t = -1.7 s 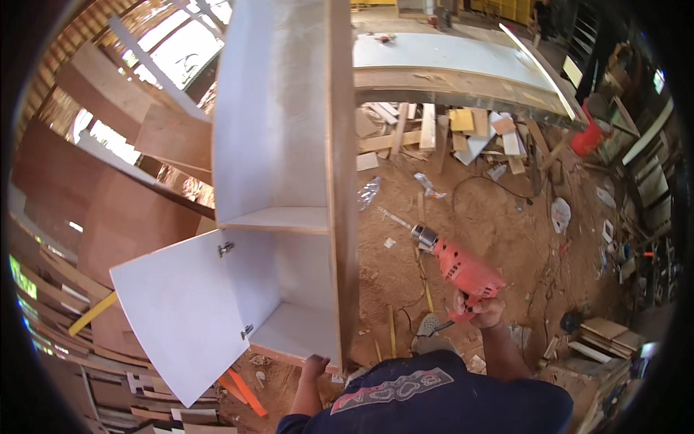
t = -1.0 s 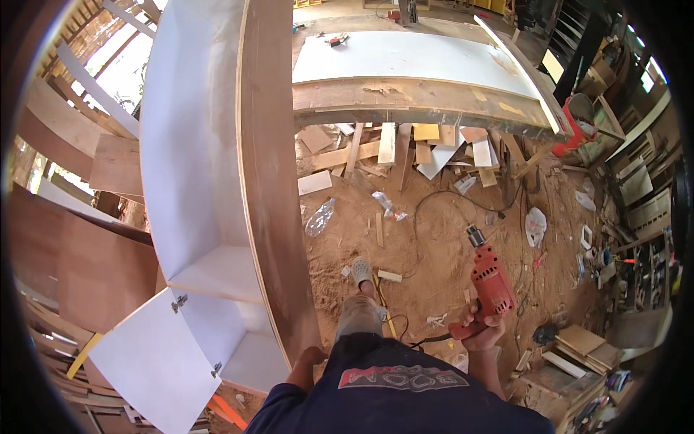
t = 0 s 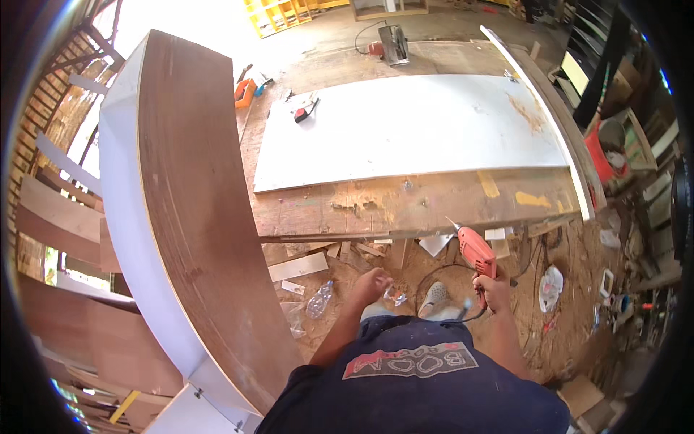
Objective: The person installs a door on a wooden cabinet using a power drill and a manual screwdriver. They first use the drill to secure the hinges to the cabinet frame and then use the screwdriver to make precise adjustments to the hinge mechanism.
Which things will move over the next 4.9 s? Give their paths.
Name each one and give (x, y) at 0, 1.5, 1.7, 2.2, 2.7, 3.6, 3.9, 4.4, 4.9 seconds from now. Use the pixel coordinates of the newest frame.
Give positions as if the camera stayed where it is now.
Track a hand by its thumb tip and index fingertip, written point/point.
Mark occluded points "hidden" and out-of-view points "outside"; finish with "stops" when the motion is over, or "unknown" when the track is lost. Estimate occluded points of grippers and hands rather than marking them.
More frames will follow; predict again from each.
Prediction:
red corded power drill: (476, 250) (336, 116) (335, 112) (334, 110) (339, 114) (472, 159) (503, 167) (521, 175) (514, 170)
orange plastic box of screws: (245, 93) (245, 93) (245, 93) (244, 98) (265, 87) (342, 195) (409, 198) (465, 194) (469, 187)
left hand: (390, 280)/(385, 278) (256, 109)/(244, 105) (247, 104)/(237, 98) (252, 106)/(247, 109) (270, 105)/(268, 110) (337, 232)/(334, 233) (389, 233)/(385, 232) (444, 222)/(442, 218) (441, 207)/(441, 202)
right hand: (478, 279)/(478, 272) (358, 128)/(359, 144) (357, 126)/(361, 144) (358, 123)/(363, 142) (359, 125)/(363, 142) (497, 179)/(494, 190) (523, 188)/(515, 199) (535, 196)/(529, 203) (525, 184)/(528, 195)

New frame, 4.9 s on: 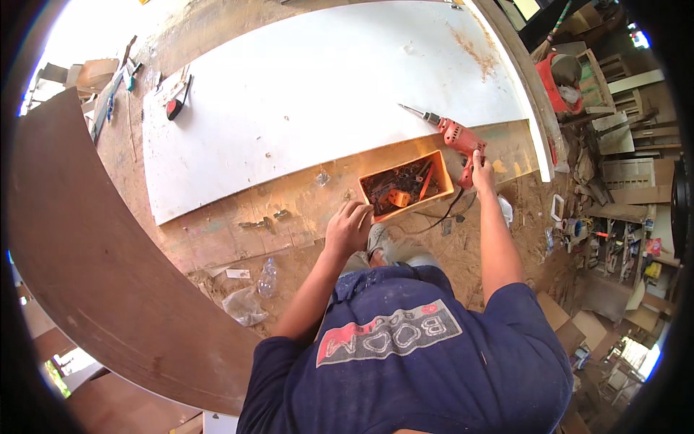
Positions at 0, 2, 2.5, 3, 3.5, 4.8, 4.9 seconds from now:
left hand: (370, 214)/(370, 209) (390, 224)/(386, 217) (365, 235)/(366, 231) (372, 237)/(374, 230) (394, 219)/(396, 217) (389, 298)/(388, 289) (374, 329)/(374, 321)
right hand: (474, 149)/(476, 157) (400, 204)/(398, 202) (383, 188)/(383, 189) (383, 189)/(382, 189) (419, 207)/(415, 199) (488, 157)/(477, 155) (489, 178)/(473, 174)

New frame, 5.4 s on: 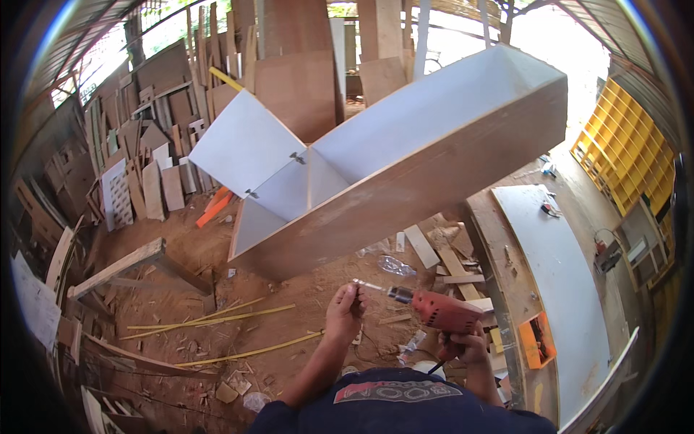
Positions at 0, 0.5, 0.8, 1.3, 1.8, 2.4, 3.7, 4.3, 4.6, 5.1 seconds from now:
red corded power drill: (446, 312) (356, 286) (322, 272) (253, 255) (234, 229) (228, 196) (243, 215) (243, 227) stops
left hand: (351, 289)/(356, 289) (260, 305)/(265, 306) (244, 309)/(247, 310) (204, 271)/(209, 274) (181, 224)/(186, 226) (183, 207)/(185, 207) (235, 194)/(233, 195) (250, 207)/(251, 209) stops
right hand: (456, 336)/(452, 318) (375, 298)/(367, 291) (343, 279)/(333, 266) (265, 265)/(262, 248) (236, 241)/(239, 233) (233, 202)/(232, 200) (241, 220)/(239, 221) (237, 229)/(237, 231) stops

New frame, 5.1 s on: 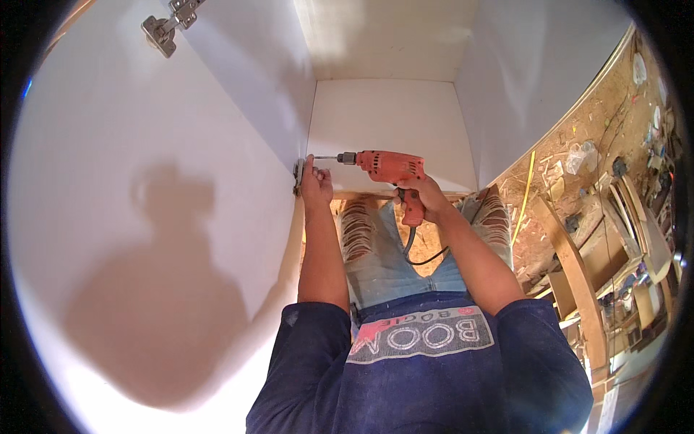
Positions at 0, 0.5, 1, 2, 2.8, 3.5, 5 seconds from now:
left hand: (307, 156)/(311, 157) (301, 169)/(304, 163) (312, 165)/(320, 158) (315, 163)/(325, 158) (312, 163)/(324, 159) (312, 164)/(324, 160) (348, 153)/(354, 153)
right hand: (400, 181)/(398, 178) (396, 183)/(393, 181) (394, 186)/(390, 185) (393, 191)/(390, 189) (392, 191)/(391, 189) (390, 193)/(390, 190) (410, 196)/(408, 187)

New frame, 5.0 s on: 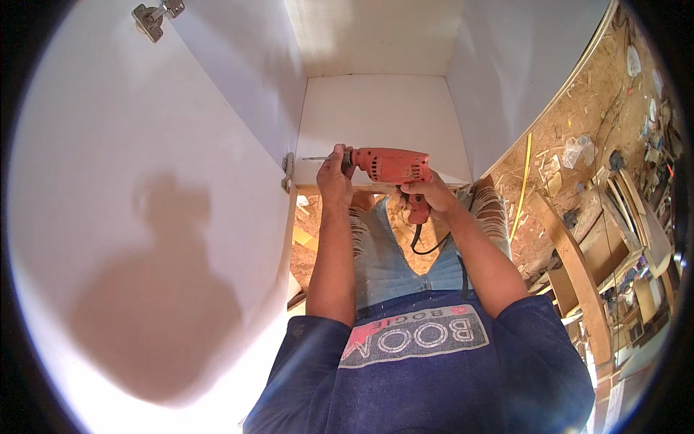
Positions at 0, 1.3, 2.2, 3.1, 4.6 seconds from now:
red corded power drill: (391, 165) (404, 171) (374, 171) (374, 171) (437, 165)
left hand: (337, 146)/(343, 147) (301, 158)/(305, 157) (288, 165)/(296, 157) (333, 151)/(337, 151) (380, 146)/(392, 145)
right hand: (403, 187)/(401, 178) (415, 193)/(413, 186) (383, 187)/(381, 187) (379, 192)/(380, 189) (449, 199)/(448, 184)

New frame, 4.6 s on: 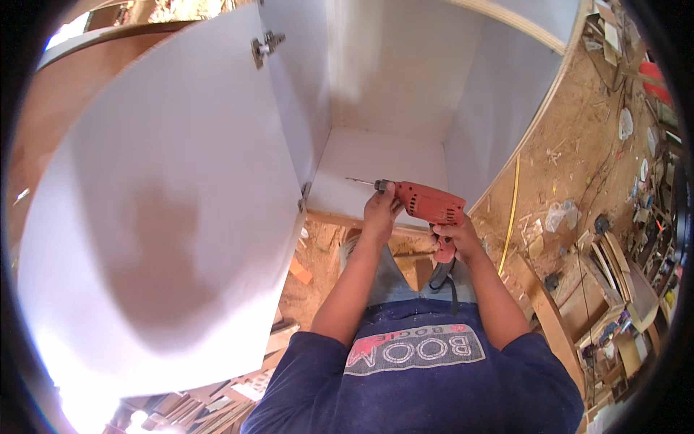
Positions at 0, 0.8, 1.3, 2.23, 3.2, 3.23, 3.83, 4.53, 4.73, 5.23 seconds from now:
red corded power drill: (429, 203) (541, 183) (604, 255) (662, 163) hidden hidden hidden hidden hidden hidden
left hand: (389, 184)/(397, 186) (367, 268)/(357, 263) (387, 256)/(383, 255) (477, 173)/(474, 163) unknown
right hand: (436, 228)/(436, 218) (549, 214)/(553, 175) (590, 282)/(609, 258) (660, 185)/(661, 172) unknown

